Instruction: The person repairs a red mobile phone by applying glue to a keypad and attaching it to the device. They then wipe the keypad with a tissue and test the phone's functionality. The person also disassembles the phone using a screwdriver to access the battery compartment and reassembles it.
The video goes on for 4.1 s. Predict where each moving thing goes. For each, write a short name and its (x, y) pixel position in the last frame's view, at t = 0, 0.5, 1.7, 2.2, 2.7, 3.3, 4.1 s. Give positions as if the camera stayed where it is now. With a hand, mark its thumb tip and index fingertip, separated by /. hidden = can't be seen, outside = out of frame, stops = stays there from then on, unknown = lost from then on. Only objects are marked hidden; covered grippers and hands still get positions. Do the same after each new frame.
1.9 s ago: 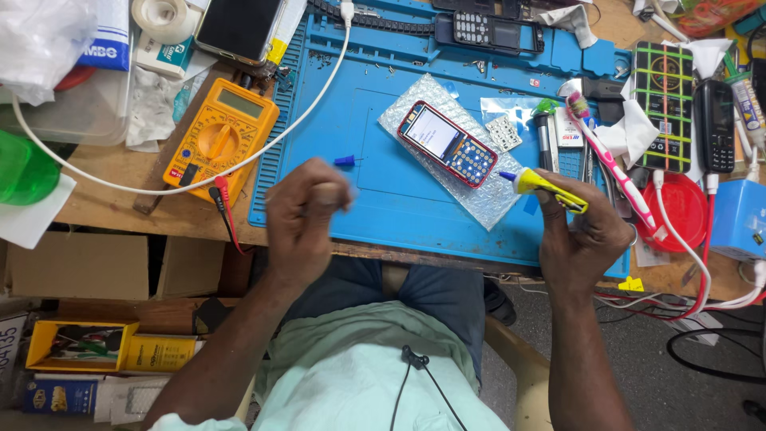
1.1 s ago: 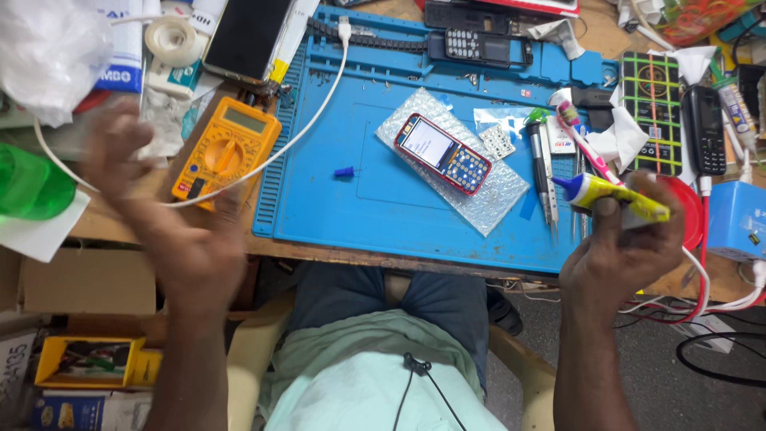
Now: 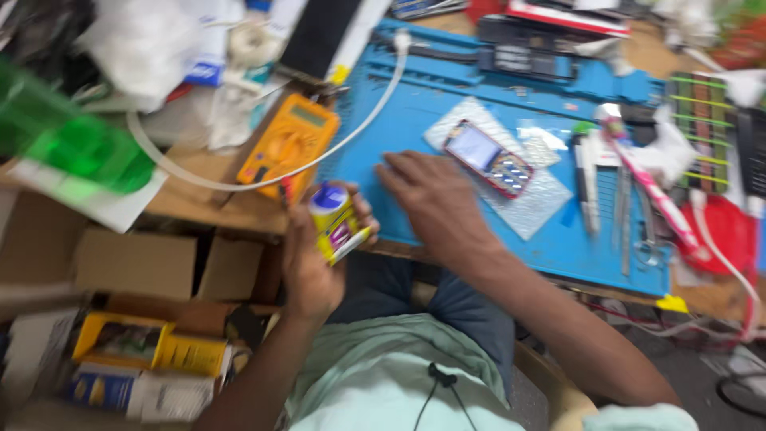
yellow glue bottle: (336, 223) (333, 236) (545, 163) (538, 163) (547, 157) (711, 156) (344, 187)
left hand: (293, 210)/(351, 186) (294, 247)/(338, 203) (404, 218)/(371, 163) (403, 216)/(369, 162) (401, 213)/(371, 157) (543, 44)/(529, 65) (337, 176)/(367, 159)
right hand: (407, 196)/(382, 164) (414, 219)/(403, 185) (545, 168)/(550, 156) (536, 168)/(542, 152) (544, 161)/(551, 151) (716, 148)/(719, 142) (399, 182)/(381, 170)

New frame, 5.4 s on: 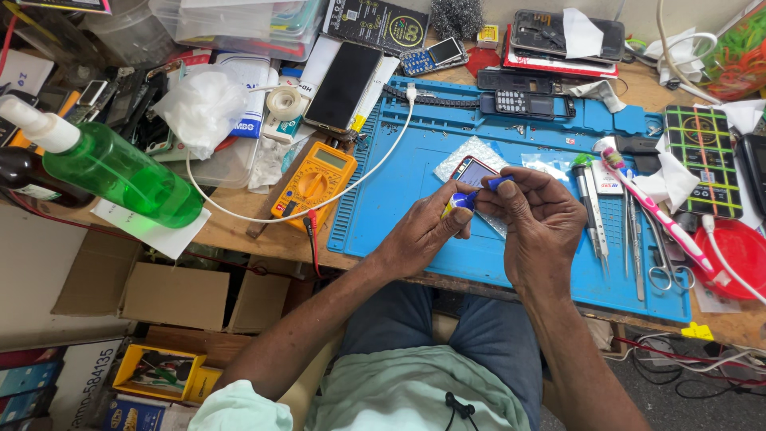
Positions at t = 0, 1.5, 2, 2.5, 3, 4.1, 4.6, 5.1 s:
yellow glue bottle: (457, 210) (456, 242) (419, 196) (388, 159) stops
blue glue cap: (497, 183) (464, 237) (448, 209) (432, 182) (416, 155) stops
white keypad membrane: (545, 183) (545, 183) (540, 180) (553, 174) (547, 175) (520, 238) (518, 219) (502, 223)
left hand: (465, 212)/(478, 200) (463, 262)/(461, 223) (444, 174)/(446, 127) (523, 165)/(528, 137) (537, 171)/(531, 166) (502, 238)/(491, 218) (472, 229)/(467, 211) (462, 233)/(468, 212)
right hand: (505, 187)/(505, 172) (491, 235)/(481, 255) (553, 193)/(538, 173) (559, 187)/(548, 161) (563, 175)/(562, 166) (542, 245)/(545, 235) (542, 230)/(538, 218) (524, 229)/(519, 217)

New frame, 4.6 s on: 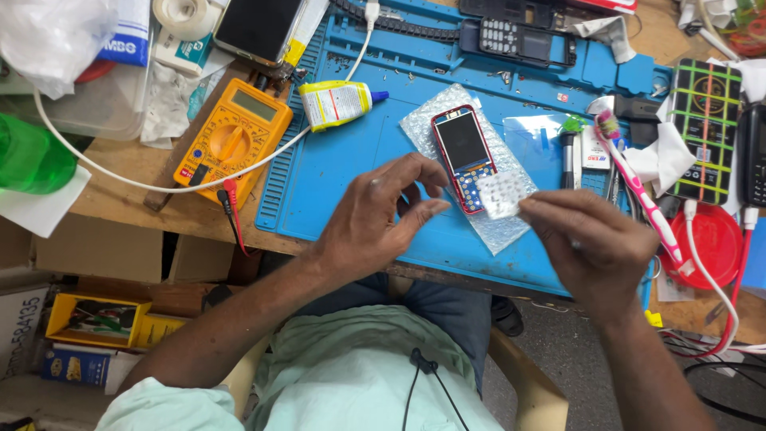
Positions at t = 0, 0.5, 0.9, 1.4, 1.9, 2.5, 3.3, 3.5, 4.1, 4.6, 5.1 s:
white keypad membrane: (502, 194) (479, 189) (477, 189) (475, 190) (473, 190) stops
left hand: (443, 210)/(439, 185) (430, 208)/(440, 183) (431, 212)/(443, 180) (433, 219)/(451, 180) (429, 212)/(457, 179) (427, 213)/(461, 180) (425, 206)/(462, 172) (428, 210)/(461, 183) (432, 217)/(459, 194) stops
right hand: (529, 215)/(528, 203) (506, 204)/(503, 190) (503, 204)/(500, 191) (499, 204)/(499, 190) (496, 204)/(497, 191) (495, 208)/(494, 194) (511, 201)/(506, 186) (508, 204)/(500, 186) (498, 207)/(492, 193) (506, 205)/(495, 188) (506, 210)/(486, 192)

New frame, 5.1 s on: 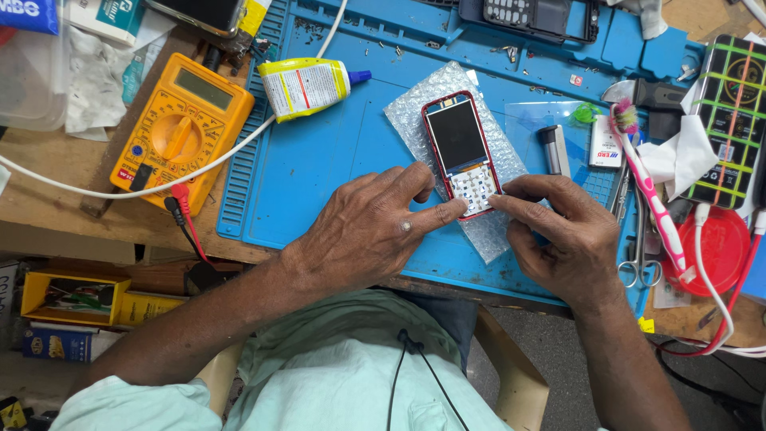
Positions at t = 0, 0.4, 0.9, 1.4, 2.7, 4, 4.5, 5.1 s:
red mobile phone: (462, 154) (463, 155) (464, 156) (476, 153) (601, 30) outside outside outside
white keypad membrane: (474, 190) (476, 191) (476, 192) (486, 190) (559, 113) (569, 46) (570, 43) (562, 48)
left hand: (430, 227)/(464, 202) (431, 229)/(464, 205) (429, 225)/(464, 192) (428, 211)/(444, 141) (548, 105)/(587, 44) (566, 44)/outside (553, 55)/outside outside
right hand: (515, 215)/(495, 197) (515, 217)/(495, 194) (515, 219)/(495, 188) (495, 211)/(522, 144) (579, 122)/(598, 65) (592, 57)/outside (584, 71)/outside (618, 51)/outside

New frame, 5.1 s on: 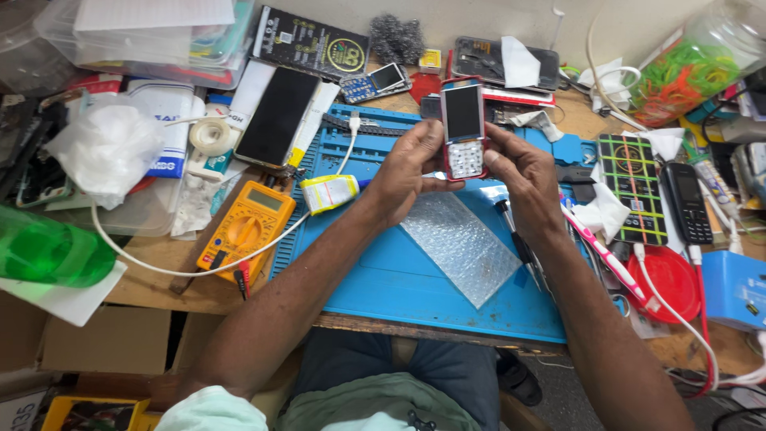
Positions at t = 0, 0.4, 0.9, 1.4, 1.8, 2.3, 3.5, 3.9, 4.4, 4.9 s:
red mobile phone: (463, 129) (451, 138) (446, 134) (442, 132) (438, 129) (439, 129) (441, 132) stops
white keypad membrane: (466, 159) (455, 165) (448, 162) (444, 159) hidden hidden hidden (443, 155) hidden hidden
white tissue: (589, 217) (589, 217) (665, 142) (548, 104) (440, 164) (439, 164) (438, 172) (442, 178) (451, 154) (450, 164)
left hand: (438, 129)/(459, 128) (431, 126)/(457, 126) (412, 118)/(453, 116) (391, 115)/(452, 117) (388, 117)/(443, 110) (394, 121)/(454, 124) (400, 121)/(459, 130) (390, 118)/(450, 118) (400, 122)/(455, 119) (396, 119)/(454, 117)
right hand: (488, 154)/(482, 123) (651, 161)/(652, 154) (638, 179)/(647, 154) (575, 112)/(561, 91) (454, 169)/(445, 152) (450, 194)/(434, 152) (445, 178)/(443, 154) (455, 177)/(451, 165) (455, 176)/(436, 153) (462, 166)/(455, 145)

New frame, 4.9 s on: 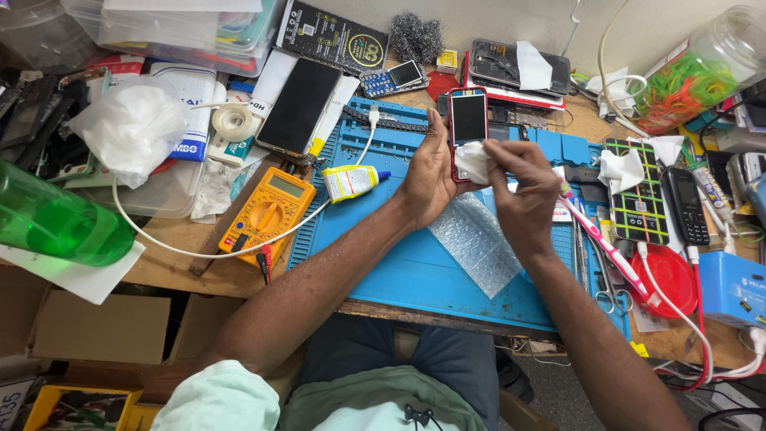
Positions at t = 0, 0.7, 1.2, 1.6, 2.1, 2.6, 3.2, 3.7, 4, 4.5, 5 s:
red mobile phone: (469, 133) (462, 133) (462, 133) (469, 135) (478, 131) (495, 139) (499, 137) (502, 142) (487, 134) stops
white keypad membrane: hidden (463, 158) (463, 160) (466, 164) (474, 160) (482, 165) stops
white tissue: (473, 163) (473, 169) (480, 170) (481, 158) (502, 159) (503, 170) (508, 169) (509, 173) (507, 161) (493, 171) (499, 176)
left hand: (428, 116)/(481, 117) (421, 114)/(477, 123) (428, 115)/(478, 127) (453, 121)/(478, 114) (481, 161)/(473, 112) (487, 170)/(488, 113) (469, 137)/(488, 140) (478, 151)/(491, 138) (468, 143)/(480, 132) stops
right hand: (487, 164)/(482, 144) (482, 177)/(472, 155) (489, 175)/(477, 152) (489, 179)/(475, 158) (511, 159)/(515, 145) (498, 165)/(495, 157) (504, 163)/(498, 156) (480, 174)/(494, 155) (509, 157)/(518, 146) (476, 176)/(491, 164) (489, 181)/(500, 166)

